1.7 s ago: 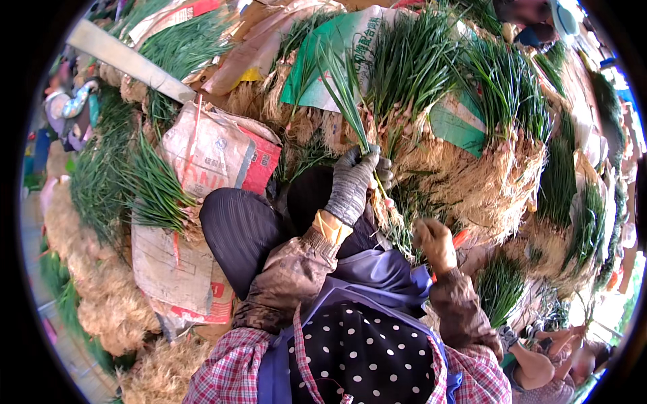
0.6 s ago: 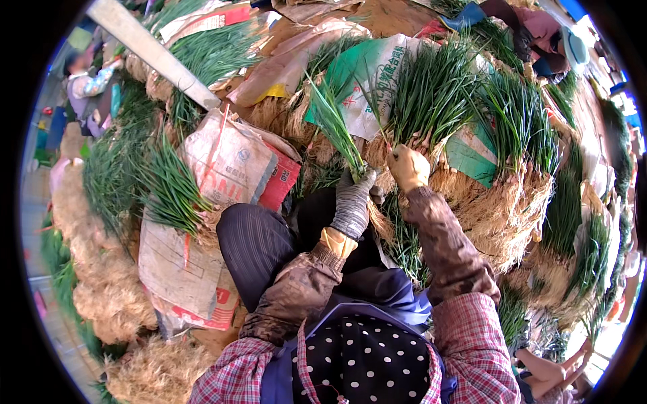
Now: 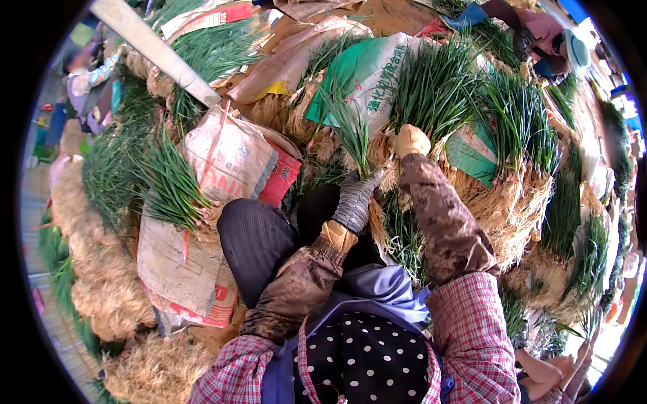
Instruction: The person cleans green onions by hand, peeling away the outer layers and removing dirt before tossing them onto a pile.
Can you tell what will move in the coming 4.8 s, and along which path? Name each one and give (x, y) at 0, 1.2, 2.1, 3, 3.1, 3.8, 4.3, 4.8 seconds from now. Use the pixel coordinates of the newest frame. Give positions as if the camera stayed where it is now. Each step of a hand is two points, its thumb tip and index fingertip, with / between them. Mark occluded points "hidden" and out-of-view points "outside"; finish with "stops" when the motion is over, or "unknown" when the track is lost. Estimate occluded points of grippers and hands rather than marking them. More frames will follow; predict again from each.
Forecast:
bunch of green onions: (361, 160) (384, 176) (365, 160) (378, 170) (378, 171) (391, 173) stops
left hand: (380, 175)/(376, 173) (396, 198)/(394, 189) (381, 174)/(380, 173) (396, 186)/(396, 189) (395, 185)/(393, 192) (399, 195)/(396, 189) (402, 190)/(399, 192) (402, 196)/(398, 193)
right hand: (389, 135)/(405, 140) (407, 181)/(408, 187) (385, 219)/(390, 211) (415, 176)/(406, 171) (408, 167)/(397, 161) (402, 178)/(401, 174) (439, 137)/(443, 140) (406, 208)/(407, 210)

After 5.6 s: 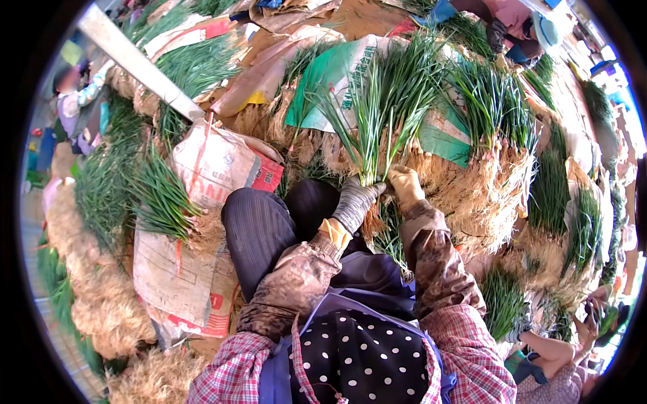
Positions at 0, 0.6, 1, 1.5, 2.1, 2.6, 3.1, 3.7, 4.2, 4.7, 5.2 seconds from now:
bunch of green onions: (368, 168) (363, 169) (353, 157) (359, 163) (355, 164) (357, 164) (368, 166) (381, 180) (384, 179) (378, 180) (356, 171)
left hand: (385, 184)/(382, 180) (382, 185)/(376, 185) (372, 170)/(375, 162) (379, 177)/(378, 169) (380, 177)/(380, 169) (377, 177)/(375, 170) (386, 182)/(386, 174) (400, 199)/(397, 195) (397, 194)/(396, 187) (390, 200)/(382, 199) (380, 184)/(379, 182)
right hand: (385, 171)/(383, 170) (388, 179)/(390, 181) (404, 171)/(400, 169) (415, 134)/(414, 131) (418, 132)/(417, 135) (452, 113)/(448, 116) (464, 151)/(457, 152) (426, 241)/(423, 242) (414, 181)/(411, 165) (393, 185)/(393, 182) (398, 241)/(397, 232)

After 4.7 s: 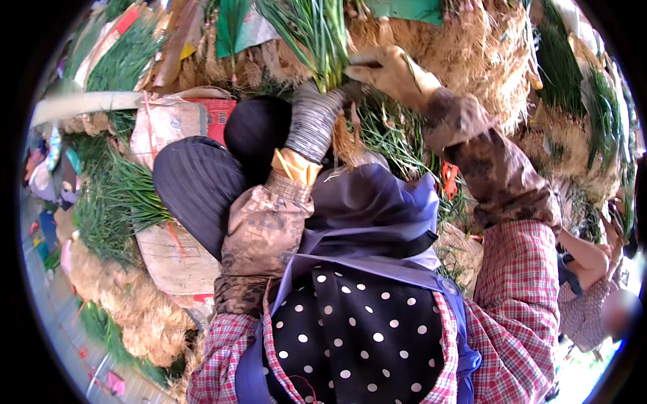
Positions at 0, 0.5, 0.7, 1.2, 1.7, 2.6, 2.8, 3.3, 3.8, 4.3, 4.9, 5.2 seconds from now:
bunch of green onions: (329, 71) (289, 70) (287, 76) (304, 73) (306, 74) (278, 73) (292, 74) (305, 70) (300, 71) (316, 67) (302, 64) (302, 65)
left hand: (353, 90)/(345, 92) (324, 73)/(326, 72) (315, 75)/(316, 68) (332, 78)/(332, 74) (333, 86)/(329, 84) (304, 73)/(301, 60) (326, 80)/(321, 69) (333, 80)/(328, 78) (325, 75)/(328, 77) (344, 84)/(339, 81) (337, 69)/(332, 72) (328, 70)/(331, 69)
right hand: (349, 71)/(350, 68) (386, 137)/(383, 127) (356, 67)/(360, 60) (347, 107)/(352, 100) (345, 77)/(342, 80) (383, 155)/(387, 147) (356, 100)/(364, 86) (345, 106)/(342, 92) (334, 54)/(332, 64) (337, 53)/(337, 53) (369, 14)/(382, 16) (409, 149)/(414, 146)

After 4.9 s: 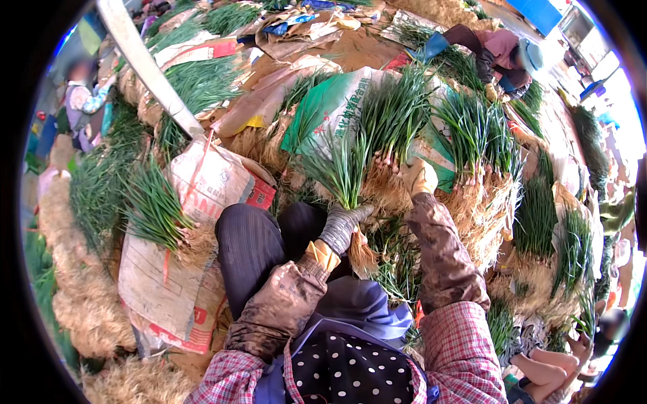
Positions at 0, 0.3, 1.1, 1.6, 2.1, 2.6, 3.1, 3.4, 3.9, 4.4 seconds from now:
bunch of green onions: (348, 192) (348, 193) (361, 198) (350, 193) (342, 190) (353, 197) (358, 197) (360, 197) (366, 183) (339, 188)
left hand: (371, 207)/(365, 206) (364, 204)/(365, 204) (377, 214)/(374, 211) (370, 207)/(364, 205) (367, 201)/(361, 193) (373, 217)/(368, 217) (372, 213)/(364, 215) (375, 215)/(365, 219) (375, 204)/(372, 196) (361, 203)/(360, 195)
right hand: (402, 168)/(410, 171) (395, 280)/(399, 279) (375, 240)/(375, 238) (369, 225)/(369, 222) (381, 162)/(388, 170) (370, 232)/(366, 232) (379, 195)/(375, 195) (381, 187)/(379, 190) (378, 242)/(380, 242) (374, 177)/(380, 182)

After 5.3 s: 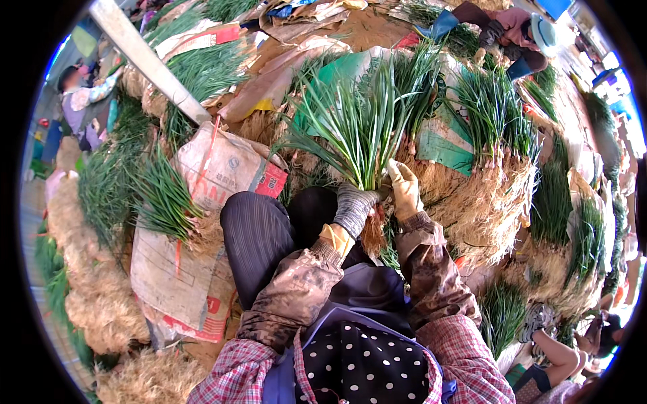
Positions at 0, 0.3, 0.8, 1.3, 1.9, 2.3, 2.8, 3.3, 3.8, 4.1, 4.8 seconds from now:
bunch of green onions: (366, 176) (369, 175) (376, 177) (384, 176) (385, 179) (389, 176) (372, 171) (363, 175) (371, 178) (368, 175) (363, 172)
left hand: (386, 194)/(377, 194) (386, 194)/(378, 188) (386, 197)/(381, 200) (397, 199)/(391, 198) (391, 202)/(384, 198) (394, 203)/(385, 195) (389, 190)/(392, 189) (380, 187)/(379, 182) (388, 195)/(389, 189) (387, 193)/(387, 183) (380, 188)/(375, 183)
right hand: (388, 164)/(385, 164) (386, 174)/(386, 175) (409, 127)/(410, 127) (429, 131)/(432, 134) (448, 105)/(443, 107) (414, 108)/(414, 109) (469, 138)/(466, 137) (408, 165)/(418, 161) (388, 224)/(388, 210) (393, 171)/(383, 167) (381, 196)/(378, 196)

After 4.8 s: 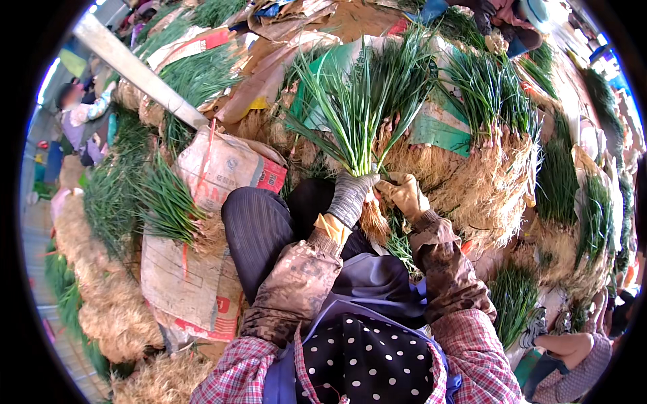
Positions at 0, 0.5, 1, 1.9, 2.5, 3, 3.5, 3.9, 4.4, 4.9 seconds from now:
left hand: (377, 176)/(372, 171) (383, 186)/(377, 181) (390, 171)/(388, 167) (373, 171)/(373, 167) (374, 171)/(371, 170) (381, 175)/(378, 175) (381, 179)/(379, 179) (378, 175)/(379, 171) (368, 169)/(374, 170) (367, 170)/(370, 176)
right hand: (379, 184)/(377, 185) (393, 146)/(394, 148) (394, 210)/(398, 208) (419, 232)/(419, 242) (386, 138)/(396, 138) (386, 177)/(391, 182) (387, 165)/(383, 168) (390, 147)/(379, 144) (368, 180)/(364, 177) (385, 108)/(391, 117)

